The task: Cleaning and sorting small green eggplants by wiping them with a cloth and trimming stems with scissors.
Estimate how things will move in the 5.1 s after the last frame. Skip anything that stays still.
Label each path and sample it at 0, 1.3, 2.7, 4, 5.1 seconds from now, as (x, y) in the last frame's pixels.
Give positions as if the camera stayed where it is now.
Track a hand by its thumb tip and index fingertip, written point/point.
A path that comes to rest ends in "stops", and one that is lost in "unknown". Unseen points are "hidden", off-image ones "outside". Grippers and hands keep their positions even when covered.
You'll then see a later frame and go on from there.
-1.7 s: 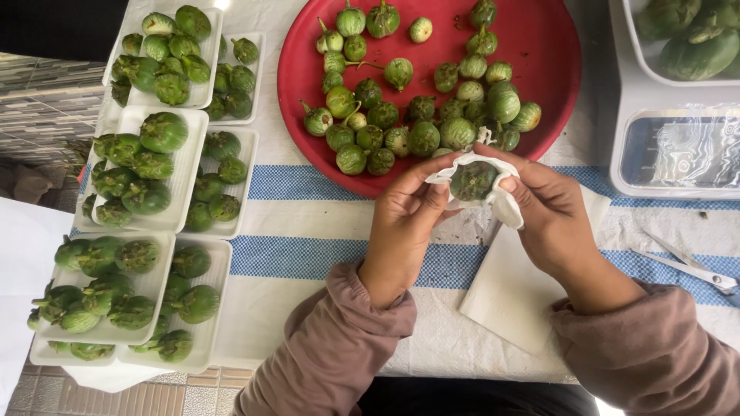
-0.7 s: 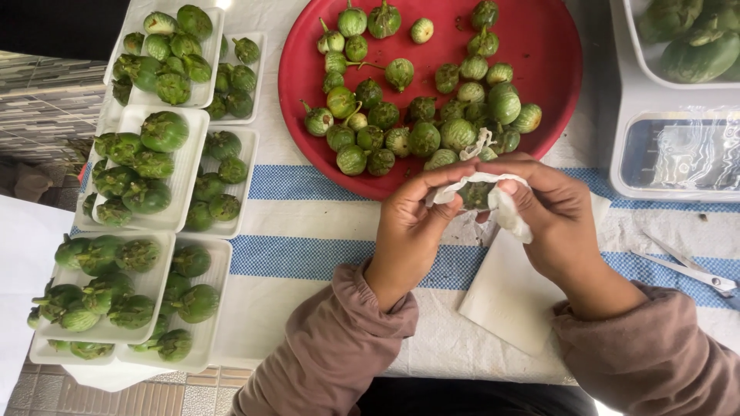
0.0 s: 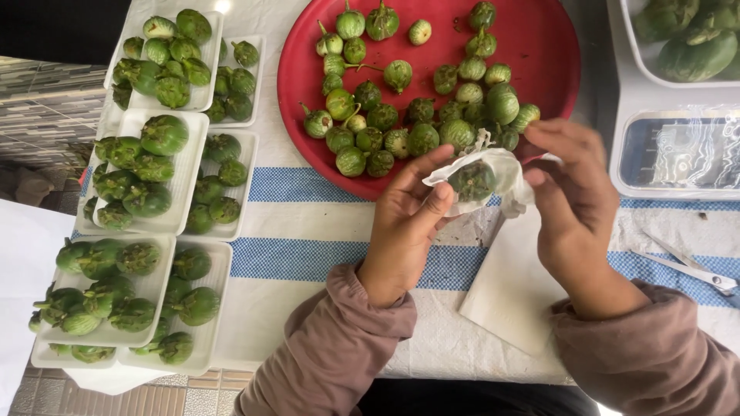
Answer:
small striped green eggplant: (472, 180) (465, 196) (519, 151) (507, 189) (507, 171)
crumpled white wiping tissue: (491, 185) (448, 185) (463, 186) (458, 200) (441, 160)
left hand: (451, 189)/(450, 151) (448, 182)/(463, 171) (443, 185)/(460, 175) (443, 187)/(446, 169) (449, 190)/(454, 201)
right hand: (529, 172)/(523, 141) (457, 216)/(471, 177) (509, 180)/(538, 157) (534, 190)/(494, 170) (507, 200)/(521, 159)

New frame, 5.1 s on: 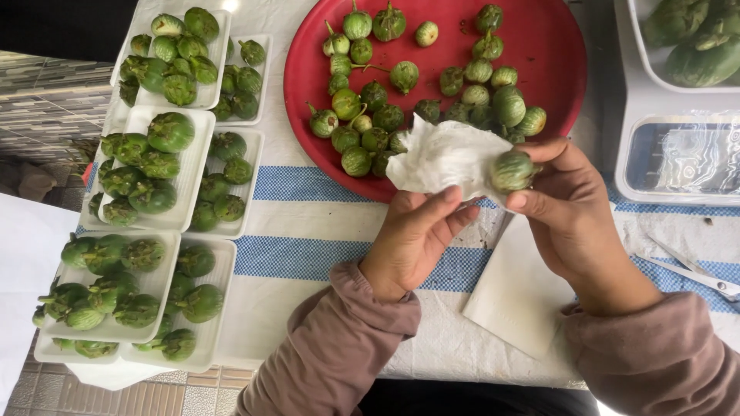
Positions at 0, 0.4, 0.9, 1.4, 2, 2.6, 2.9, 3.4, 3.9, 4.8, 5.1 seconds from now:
small striped green eggplant: (511, 171) (504, 173) (483, 182) (491, 183) (470, 179) (467, 187) (476, 192) (471, 189) (480, 185) (482, 181) (492, 189)
crumpled white wiping tissue: (445, 159) (434, 169) (442, 171) (462, 165) (484, 187) (467, 170) (469, 178) (464, 173) (463, 173) (461, 175) (469, 184)
left hand: (453, 190)/(458, 200) (448, 187)/(440, 203) (458, 193)/(476, 186) (422, 171)/(470, 149) (442, 184)/(453, 158) (441, 178)/(460, 161) (450, 190)/(460, 160) (441, 182)/(458, 165) (463, 190)/(467, 171) (466, 195)/(468, 184) (480, 202)/(476, 180)
right hand: (511, 199)/(525, 160) (517, 182)/(511, 172) (472, 204)/(502, 169) (482, 198)/(506, 162) (527, 177)/(513, 147) (490, 208)/(481, 169) (493, 199)/(488, 161) (484, 197)/(483, 164) (493, 192)/(491, 155) (489, 201)/(487, 162) (502, 193)/(491, 163)

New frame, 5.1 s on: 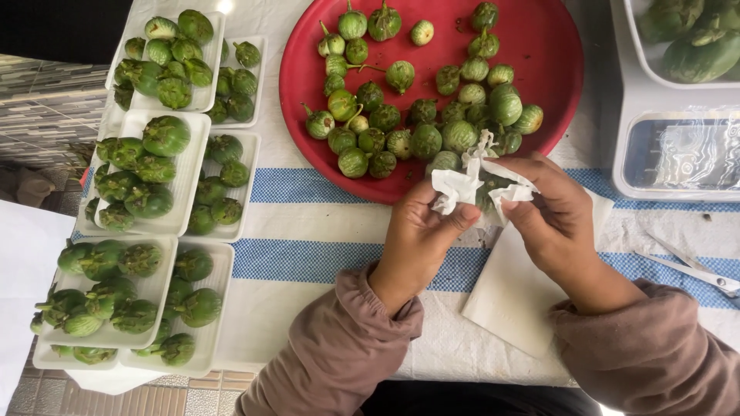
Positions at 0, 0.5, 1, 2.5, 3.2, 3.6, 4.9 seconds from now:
small striped green eggplant: (490, 190) (479, 186) (485, 194) (473, 181) (478, 184) (589, 145) hidden
crumpled white wiping tissue: (467, 185) (457, 178) (477, 174) (445, 168) (446, 172) (451, 177) (475, 251)
left hand: (478, 203)/(474, 180) (460, 194)/(463, 173) (461, 193)/(471, 172) (449, 182)/(461, 185) (454, 189)/(457, 178) (423, 178)/(433, 156) (477, 211)/(486, 203)
right hand: (501, 194)/(489, 163) (489, 202)/(493, 164) (509, 182)/(498, 170) (472, 206)/(499, 171) (483, 201)/(494, 165) (590, 166)/(638, 122) outside

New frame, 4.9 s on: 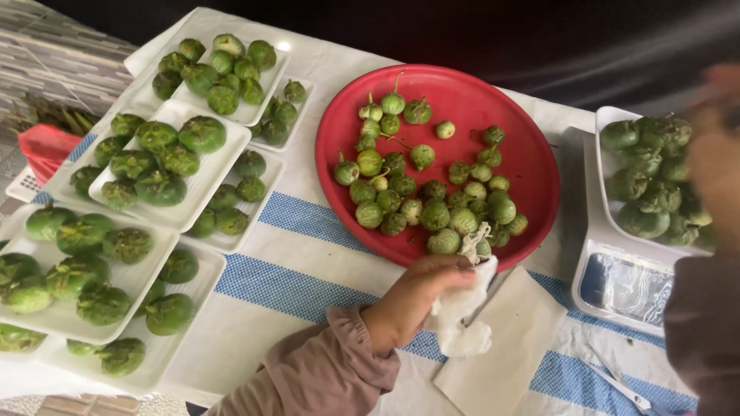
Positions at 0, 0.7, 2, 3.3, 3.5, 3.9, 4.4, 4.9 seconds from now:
crumpled white wiping tissue: (462, 310) (477, 351) (459, 241) (497, 271) (483, 271) (487, 279) (492, 285) (475, 272)
small green eggplant with stem: (517, 224) (517, 224) (494, 257) (482, 254) (492, 268) (496, 275) (496, 281) (486, 265)
left hand: (473, 275)/(480, 271) (505, 315)/(505, 324) (438, 231)/(459, 227) (462, 260)/(469, 235) (472, 272)/(475, 255) (480, 277)/(486, 261) (482, 280)/(489, 266) (469, 270)/(473, 253)
right hand: (704, 98)/(705, 70) (540, 187)/(526, 155) (488, 281)/(516, 253) (533, 275)/(513, 273) (503, 282)/(503, 251) (515, 278)/(505, 259) (519, 270)/(506, 269) (491, 287)/(504, 252)

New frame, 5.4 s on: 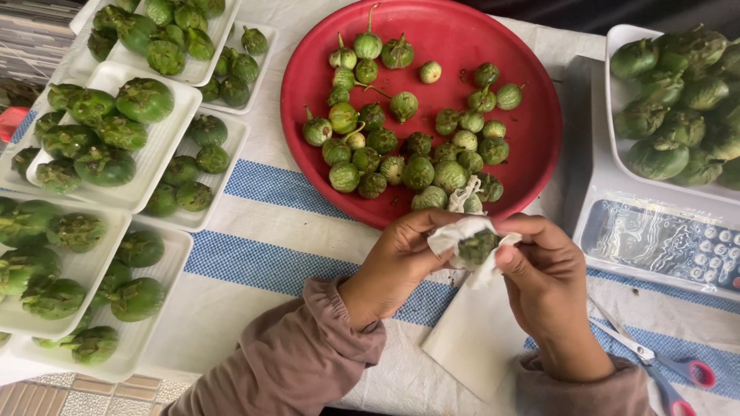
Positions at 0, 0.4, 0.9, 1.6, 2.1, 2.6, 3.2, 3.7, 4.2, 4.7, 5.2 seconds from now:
crumpled white wiping tissue: (468, 240) (468, 246) (469, 252) (473, 222) (450, 220) (463, 218) (467, 243) (449, 232) (446, 234) (447, 212) (452, 225)
small green eggplant with stem: (476, 246) (474, 254) (457, 253) (469, 241) (466, 227) (497, 213) (487, 223) (477, 236) (473, 236) (485, 233) (480, 231)
left hand: (461, 252)/(466, 221) (461, 244)/(470, 228) (451, 240)/(465, 220) (455, 228)/(465, 216) (448, 219)/(453, 205) (456, 230)/(463, 205) (470, 249)/(466, 229) (458, 223)/(445, 214) (461, 233)/(448, 226) (414, 192)/(449, 197) (426, 200)/(465, 204)
right hand: (500, 253)/(499, 226) (495, 244)/(487, 228) (478, 257)/(472, 236) (499, 223)/(483, 219) (471, 248)/(488, 215) (516, 230)/(506, 207) (476, 248)/(502, 215) (470, 258)/(490, 226) (465, 252)/(486, 218) (492, 245)/(493, 211) (497, 238)/(487, 207)

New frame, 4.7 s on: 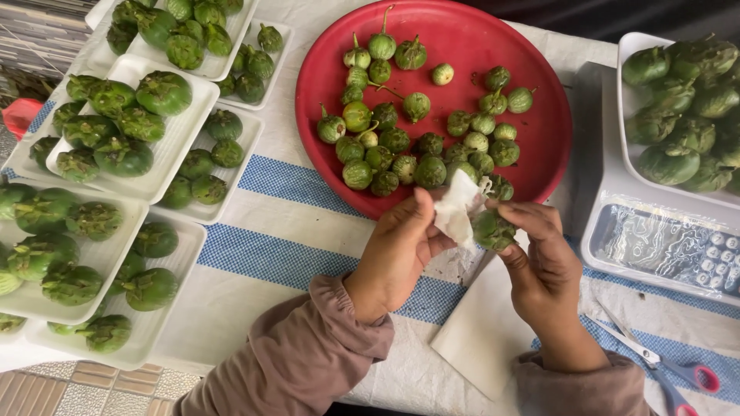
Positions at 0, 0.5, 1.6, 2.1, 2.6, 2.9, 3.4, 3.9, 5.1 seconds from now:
crumpled white wiping tissue: (456, 208) (461, 220) (461, 233) (442, 224) (442, 201) (411, 175) (400, 169) (417, 178) (417, 186)
small green eggplant with stem: (493, 229) (488, 227) (483, 233) (457, 215) (449, 200) (416, 168) (409, 159) (429, 174) (429, 183)
scissors with blue and pink handles: (646, 354) (646, 354) (646, 354) (646, 354) (653, 359) (676, 378) (546, 186) (518, 201) (482, 210)
left hand: (424, 187)/(458, 194) (437, 195)/(474, 201) (471, 225)/(490, 201) (436, 202)/(459, 186) (429, 193)/(444, 169) (391, 167)/(401, 160) (385, 156)/(397, 131) (414, 173)/(412, 143) (412, 173)/(415, 160)
right hand: (500, 241)/(502, 208) (505, 235)/(496, 203) (494, 244)/(504, 202) (676, 399)/(671, 359) unknown

